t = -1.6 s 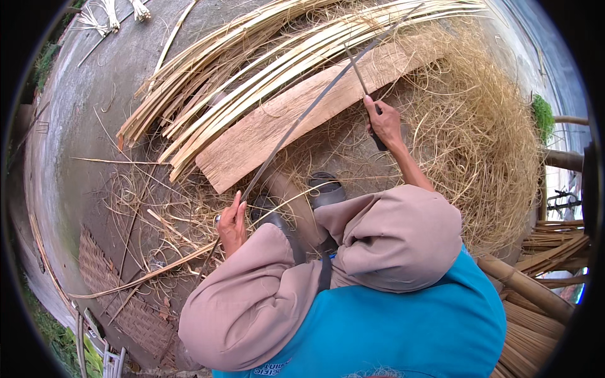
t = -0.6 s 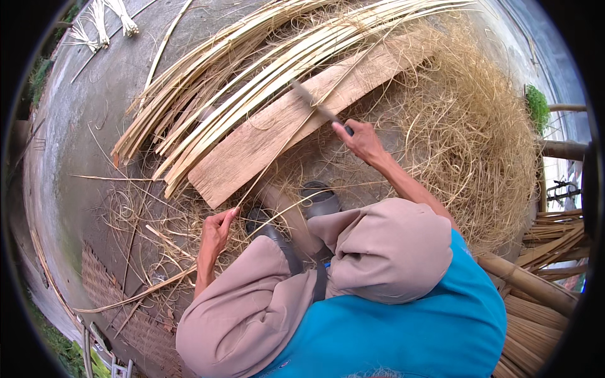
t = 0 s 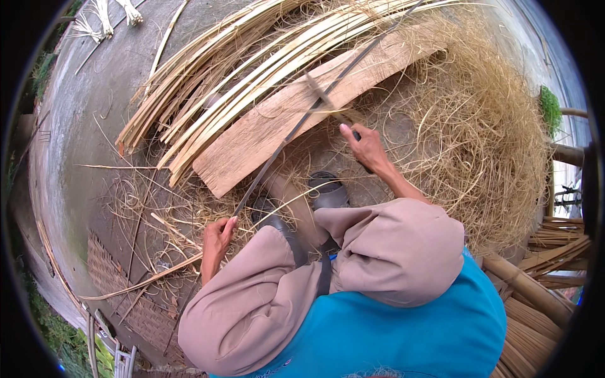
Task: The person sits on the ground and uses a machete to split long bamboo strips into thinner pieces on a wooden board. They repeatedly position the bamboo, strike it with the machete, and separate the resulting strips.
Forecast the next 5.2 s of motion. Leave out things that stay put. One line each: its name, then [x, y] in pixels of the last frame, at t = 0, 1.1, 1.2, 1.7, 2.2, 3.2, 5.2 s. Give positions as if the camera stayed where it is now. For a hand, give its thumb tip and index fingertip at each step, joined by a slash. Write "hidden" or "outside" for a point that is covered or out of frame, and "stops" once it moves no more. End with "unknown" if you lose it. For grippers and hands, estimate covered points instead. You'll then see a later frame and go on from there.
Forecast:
machete with black handle: [336, 114] [343, 93] [376, 81] [335, 125] [331, 137] [372, 66] [386, 79]
long bamboo strip with dark side: [307, 115] [297, 119] [297, 132] [316, 106] [310, 114] [292, 138] [302, 125]
left hand: [234, 218]/[234, 226] [227, 245]/[223, 250] [222, 253]/[218, 256] [264, 183]/[266, 193] [249, 210]/[247, 220] [227, 247]/[227, 245] [224, 236]/[224, 228]
right hand: [341, 128]/[354, 142] [366, 96]/[382, 111] [370, 93]/[386, 111] [340, 141]/[351, 153] [360, 135]/[376, 137] [385, 83]/[404, 94] [383, 97]/[391, 108]

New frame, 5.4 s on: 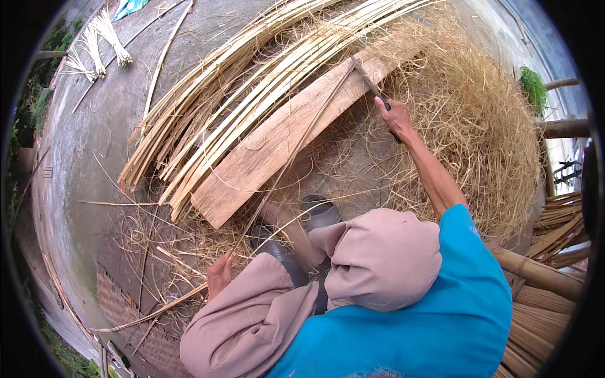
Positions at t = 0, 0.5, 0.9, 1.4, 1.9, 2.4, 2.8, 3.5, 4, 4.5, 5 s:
machete with black handle: [373, 90] [400, 116] [378, 148] [293, 163] [315, 112] [323, 114] [317, 125] [327, 130] [319, 157] [372, 96] [338, 114]
long bamboo strip with dark side: [294, 153] [159, 144] [288, 134] [286, 144] [282, 146] [292, 150] [290, 146] [294, 145] [293, 161] [289, 165] [288, 157]
left hand: [226, 262]/[227, 254] [154, 243]/[156, 237] [249, 213]/[249, 231] [255, 213]/[254, 221] [254, 209]/[251, 219] [241, 250]/[240, 262] [242, 245]/[242, 259] [254, 217]/[256, 232] [247, 238]/[249, 255] [241, 248]/[245, 262] [241, 233]/[242, 245]
right hand: [374, 103]/[383, 117] [396, 105]/[395, 123] [382, 144]/[368, 162] [312, 177]/[327, 173] [322, 137]/[338, 145] [336, 132]/[351, 142] [328, 151]/[346, 154] [329, 145]/[344, 158] [346, 149]/[360, 148] [369, 107]/[378, 122] [348, 140]/[363, 144]

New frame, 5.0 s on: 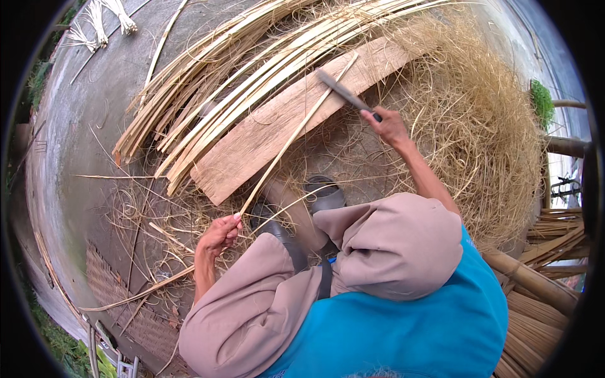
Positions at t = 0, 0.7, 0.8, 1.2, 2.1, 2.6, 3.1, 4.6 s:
machete with black handle: [350, 96] [328, 125] [385, 83] [309, 151] [356, 107] [367, 92] [373, 85] [368, 78]
long bamboo strip with dark side: [295, 135] [295, 137] [296, 139] [297, 141] [288, 140] [288, 147] [293, 142] [290, 135]
left hand: [240, 211]/[241, 224] [241, 214]/[241, 229] [238, 218]/[239, 233] [240, 219]/[241, 232] [231, 229]/[234, 244] [239, 240]/[240, 257] [242, 237]/[242, 253] [248, 214]/[246, 221]
right hand: [358, 124]/[372, 129] [356, 127]/[369, 128] [383, 98]/[391, 109] [329, 164]/[341, 163] [367, 122]/[377, 133] [372, 114]/[383, 123] [370, 112]/[381, 121] [368, 100]/[384, 111]

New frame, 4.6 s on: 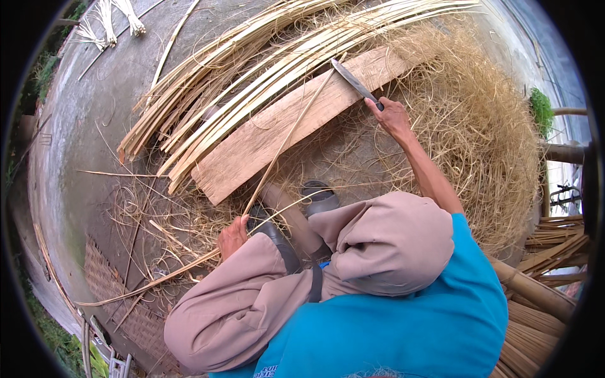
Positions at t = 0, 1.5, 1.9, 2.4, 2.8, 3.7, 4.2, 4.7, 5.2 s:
machete with black handle: [358, 86] [366, 131] stops
long bamboo strip with dark side: [285, 143] [241, 201] [208, 242] [112, 221] [183, 265] [175, 279] [177, 278] [178, 278] [171, 279]
left hand: [243, 218]/[241, 226] [235, 223]/[222, 206] [193, 265]/[195, 260] [85, 270]/[78, 264] [157, 287]/[167, 276] [184, 275]/[176, 275] [190, 274]/[189, 271] [217, 253]/[218, 247] [169, 267]/[171, 265]
right hand: [360, 108]/[376, 119] [279, 164]/[277, 146] [275, 158]/[280, 146] [303, 100]/[301, 86] [257, 192]/[262, 183] [284, 230]/[295, 229] [278, 231]/[283, 233] [265, 225]/[261, 219] [274, 200]/[274, 195]

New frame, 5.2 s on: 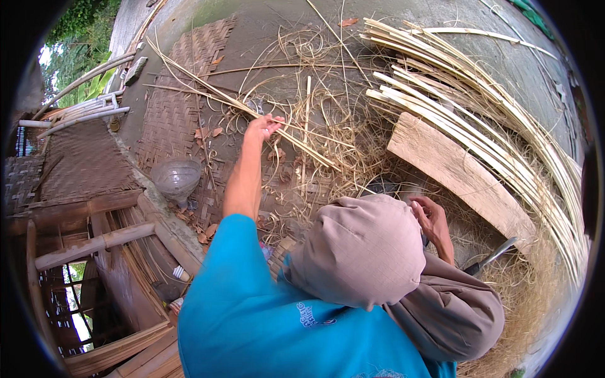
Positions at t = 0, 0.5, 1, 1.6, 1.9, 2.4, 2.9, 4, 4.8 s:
machete with black handle: [492, 257] [492, 257] [492, 257] [489, 256] [487, 258] [488, 258] [489, 256] [526, 228] [518, 267]
small bunch of thin bamboo strips: [244, 108] [256, 112] [216, 108] [261, 105] stops
left hand: [273, 112]/[275, 113] [271, 124]/[266, 132] [270, 123]/[262, 127] [428, 85]/[419, 80] [421, 109]/[418, 103] [420, 113]/[415, 106] [425, 107]/[418, 98] [470, 95]/[448, 87] [442, 95]/[412, 95]
right hand: [416, 203]/[414, 200] [416, 208]/[415, 206] [452, 213]/[451, 208] [468, 260]/[479, 270] [469, 261]/[476, 268] [469, 261]/[475, 268] [469, 261]/[476, 268] [513, 225]/[508, 226] [519, 268]/[509, 263]

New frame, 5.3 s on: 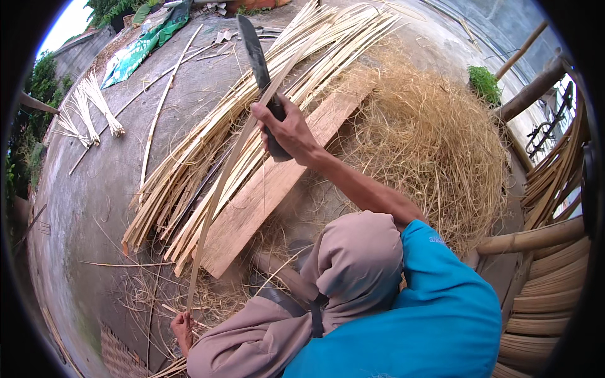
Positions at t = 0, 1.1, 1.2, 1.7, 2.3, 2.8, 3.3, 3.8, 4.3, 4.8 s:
machete with black handle: [264, 87] [308, 194] [347, 178] [311, 161] [287, 222] [342, 146] [325, 155] [297, 191] [263, 237] [289, 210]
long pale bamboo strip: [239, 144] [253, 178] [253, 179] [292, 175] [291, 170] [290, 182] [295, 169] [291, 180] [289, 173] [290, 170]
left hand: [184, 313]/[190, 319] [210, 244]/[214, 259] [206, 248]/[212, 265] [244, 258]/[246, 273] [234, 270]/[236, 286] [223, 297]/[226, 310] [237, 271]/[237, 284] [214, 316]/[214, 326] [233, 277]/[235, 287] [229, 289]/[231, 296]
right hand: [250, 111]/[257, 111] [319, 198]/[321, 207] [341, 182]/[340, 190] [317, 181]/[329, 182] [313, 205]/[326, 202] [336, 162]/[345, 172] [332, 178]/[344, 182] [323, 189]/[335, 188] [291, 231]/[303, 224] [315, 197]/[329, 195]

